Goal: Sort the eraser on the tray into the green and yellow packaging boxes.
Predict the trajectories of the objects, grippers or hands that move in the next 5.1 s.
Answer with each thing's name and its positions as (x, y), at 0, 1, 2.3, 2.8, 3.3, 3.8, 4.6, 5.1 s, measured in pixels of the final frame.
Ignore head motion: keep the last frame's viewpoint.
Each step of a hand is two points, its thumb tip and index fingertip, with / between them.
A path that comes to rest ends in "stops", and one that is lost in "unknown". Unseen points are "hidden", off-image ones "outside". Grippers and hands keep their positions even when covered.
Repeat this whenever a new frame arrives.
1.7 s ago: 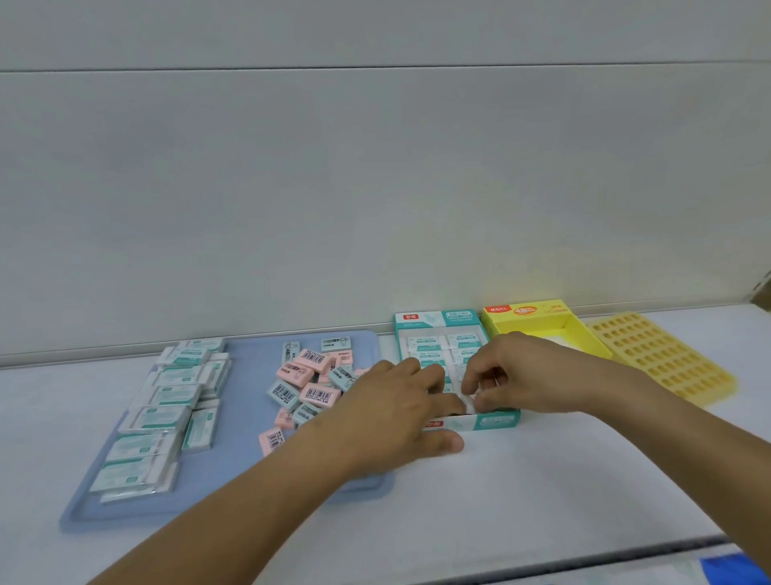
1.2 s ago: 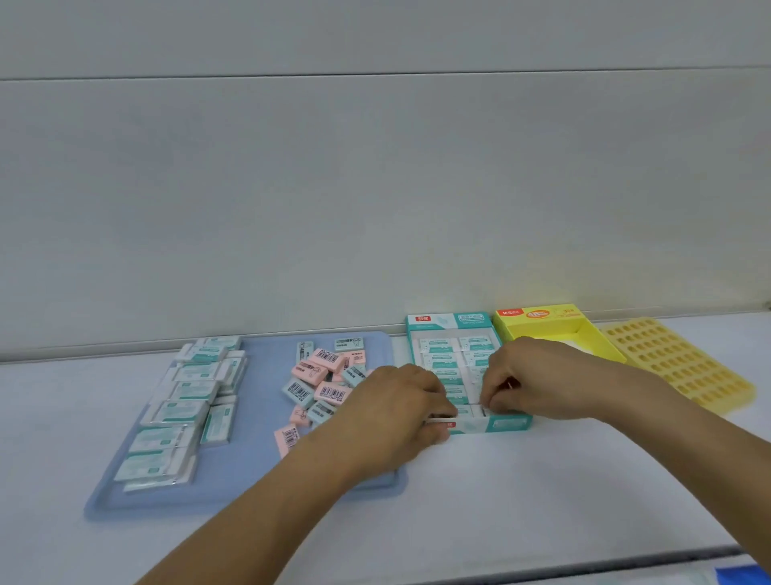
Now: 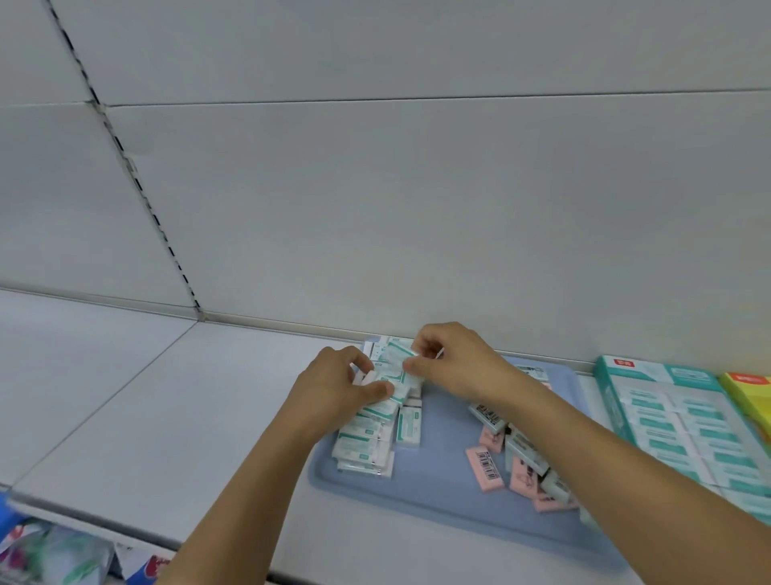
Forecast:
white and teal eraser: (399, 352) (640, 387) stops
white and teal eraser: (385, 380) (563, 368) (704, 404) stops
white and teal eraser: hidden hidden hidden hidden (415, 363) (425, 355) (648, 413) (651, 413)
white and teal eraser: hidden hidden hidden hidden (382, 370) (385, 367) (597, 388) (695, 412)
left hand: (394, 383)/(371, 370) (543, 376)/(540, 360) (677, 435)/(654, 386) (600, 398)/(591, 368) (410, 382)/(367, 361) (380, 362)/(373, 350) (564, 387)/(557, 360) (655, 407)/(653, 387)
right hand: (405, 365)/(419, 365) (658, 388)/(646, 395) (707, 396)/(691, 384) (629, 380)/(617, 367) (395, 370)/(422, 354) (430, 362)/(437, 365) (656, 413)/(643, 421) (682, 400)/(661, 402)

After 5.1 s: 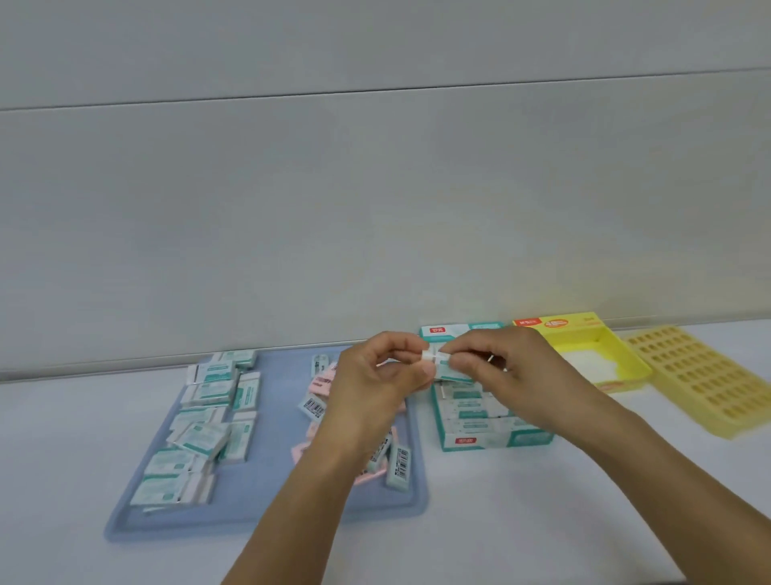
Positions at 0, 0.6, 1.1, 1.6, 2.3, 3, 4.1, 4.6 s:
white and teal eraser: (447, 364) (500, 365) stops
white and teal eraser: hidden hidden hidden (235, 362) (295, 342) (458, 391) (465, 390) (465, 390)
white and teal eraser: hidden hidden hidden (203, 373) (209, 339) (394, 357) (509, 361) (509, 368)
left hand: (432, 366)/(428, 349) (477, 396)/(471, 371) (368, 347)/(379, 327) (208, 371)/(207, 354) (217, 345)/(217, 340) (386, 362)/(386, 354) (469, 384)/(465, 359) (457, 374)/(462, 371)
right hand: (451, 356)/(438, 361) (532, 406)/(519, 389) (434, 358)/(432, 361) (250, 352)/(247, 357) (318, 334)/(310, 332) (468, 390)/(457, 378) (511, 365)/(506, 358) (522, 370)/(512, 363)

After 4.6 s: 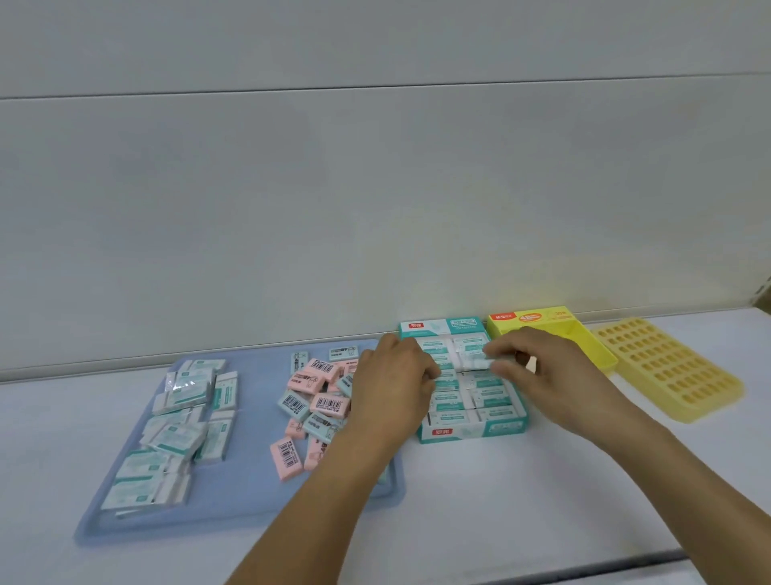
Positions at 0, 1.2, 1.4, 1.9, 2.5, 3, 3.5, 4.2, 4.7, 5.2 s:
white and teal eraser: (482, 359) (484, 377) stops
white and teal eraser: hidden hidden (211, 434) (260, 375) (445, 398) stops
white and teal eraser: (178, 439) (181, 431) (174, 433) (179, 379) (338, 348) (349, 344) (432, 355) (488, 393) stops
left hand: (433, 367)/(438, 364) (213, 434)/(176, 404) (203, 433)/(170, 399) (205, 362)/(198, 349) (334, 329)/(352, 339) (329, 323)/(369, 338) (411, 354)/(415, 338) (457, 411)/(454, 390) (195, 421)/(196, 397) (171, 455)/(113, 471)
right hand: (495, 362)/(485, 355) (199, 482)/(197, 425) (190, 464)/(208, 423) (281, 361)/(269, 360) (451, 398)/(445, 387) (433, 391)/(426, 381) (442, 348)/(429, 340) (485, 398)/(476, 399) (237, 410)/(233, 406) (179, 434)/(194, 420)

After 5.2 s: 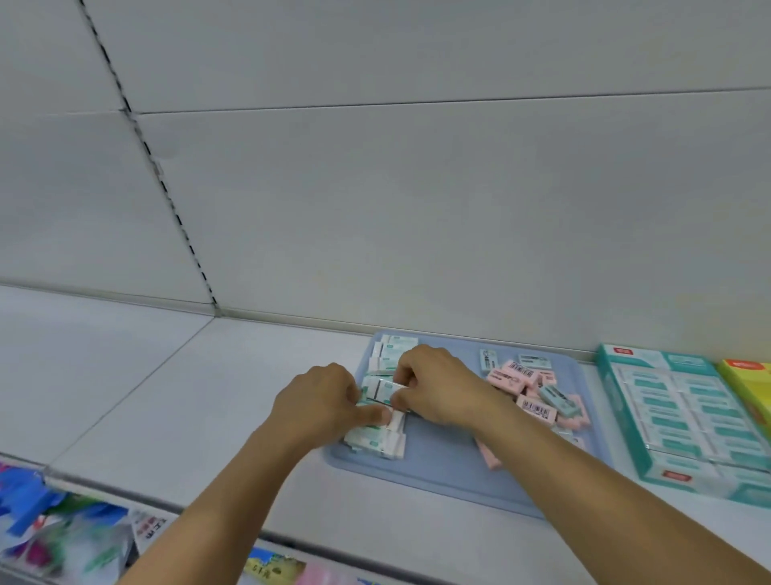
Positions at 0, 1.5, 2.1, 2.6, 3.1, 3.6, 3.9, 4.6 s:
white and teal eraser: (388, 391) (688, 456) (694, 460) (694, 460) (694, 460) hidden hidden hidden
white and teal eraser: (372, 411) (616, 375) (708, 379) outside outside (768, 475) (765, 475) hidden
white and teal eraser: (433, 366) (433, 366) (433, 366) (433, 366) (433, 366) (430, 364) (429, 362) (617, 334)
white and teal eraser: hidden hidden hidden hidden hidden hidden (395, 363) (469, 340)
left hand: (390, 413)/(347, 412) (599, 373)/(594, 368) (678, 392)/(662, 378) (723, 485)/(715, 447) (713, 491)/(716, 441) (514, 380)/(509, 358) (400, 362)/(388, 346) (457, 350)/(459, 340)
right hand: (395, 396)/(403, 388) (683, 454)/(687, 462) (726, 386)/(693, 377) (756, 456)/(759, 462) (764, 458)/(762, 472) (572, 380)/(548, 378) (421, 357)/(446, 356) (624, 344)/(627, 343)

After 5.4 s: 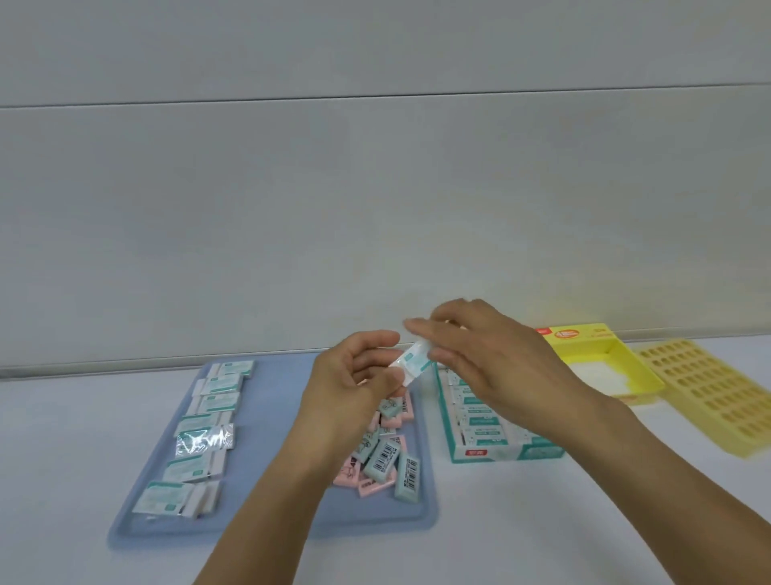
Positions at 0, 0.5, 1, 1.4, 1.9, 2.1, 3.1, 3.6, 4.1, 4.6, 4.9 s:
white and teal eraser: (448, 347) (461, 358) (461, 358) (461, 358) (461, 358) (461, 358) (469, 357) (457, 357) stops
white and teal eraser: (412, 361) (502, 356) (495, 359) (488, 361) (498, 358) (501, 357) (512, 357) (507, 356) stops
white and teal eraser: hidden (233, 368) (233, 368) (233, 368) (233, 368) (233, 368) (233, 368) (233, 368) (233, 368) (230, 375) (265, 363)
white and teal eraser: hidden hidden hidden hidden hidden hidden hidden (222, 385) (222, 385) (211, 399) (211, 400)
left hand: (398, 372)/(401, 340) (476, 383)/(469, 347) (387, 375)/(394, 364) (167, 403)/(179, 387) (338, 351)/(351, 342) (454, 341)/(458, 334) (464, 347)/(457, 352) (438, 360)/(435, 331) (202, 381)/(211, 368) (205, 406)/(197, 403) (206, 404)/(204, 402)
right hand: (433, 347)/(407, 324) (510, 350)/(511, 362) (484, 321)/(477, 321) (266, 382)/(260, 373) (466, 327)/(454, 325) (504, 358)/(495, 353) (508, 345)/(502, 354) (459, 346)/(452, 334) (249, 357)/(238, 360) (248, 373)/(251, 371) (282, 357)/(277, 352)

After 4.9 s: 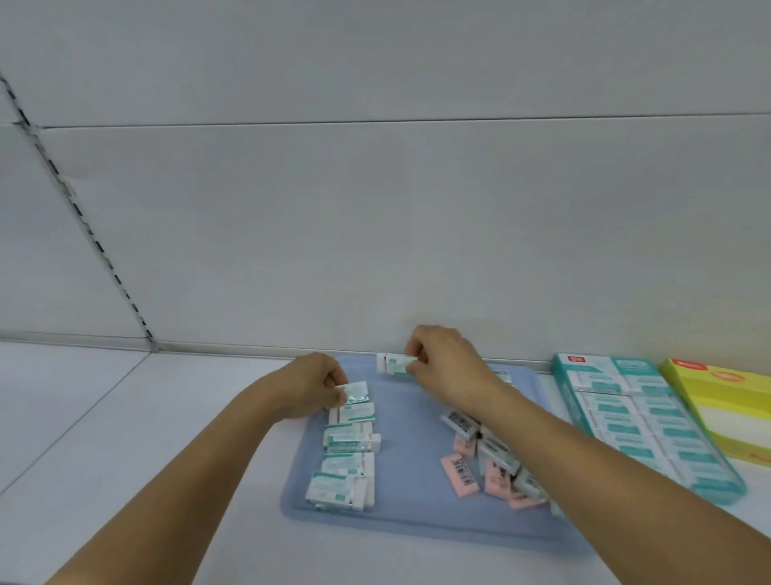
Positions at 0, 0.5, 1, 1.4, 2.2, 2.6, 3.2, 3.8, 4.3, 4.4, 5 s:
white and teal eraser: (398, 364) (610, 407) (620, 402) (629, 397) hidden hidden hidden hidden hidden hidden hidden
white and teal eraser: (349, 393) (504, 350) (581, 376) (674, 390) (662, 403) (662, 403) (662, 403) hidden hidden hidden hidden
white and teal eraser: hidden hidden (374, 414) (374, 414) (364, 417) (359, 419) (395, 404) (615, 423) (638, 424) (643, 424) hidden
white and teal eraser: hidden hidden (368, 437) (368, 437) (360, 442) (356, 444) (366, 401) (536, 383) (620, 384) (669, 372) (684, 426)
left hand: (343, 396)/(343, 395) (503, 357)/(491, 355) (571, 396)/(566, 365) (627, 401)/(616, 362) (467, 406)/(476, 391) (344, 445)/(351, 431) (351, 406)/(358, 403) (519, 389)/(522, 383) (608, 407)/(603, 391) (608, 404)/(606, 389) (672, 460)/(642, 410)
right hand: (416, 360)/(409, 355) (637, 418)/(643, 420) (607, 398)/(592, 357) (685, 390)/(673, 367) (522, 408)/(501, 389) (377, 405)/(356, 399) (402, 399)/(395, 390) (639, 440)/(635, 442) (615, 385)/(623, 408) (666, 375)/(648, 376) (674, 428)/(655, 404)

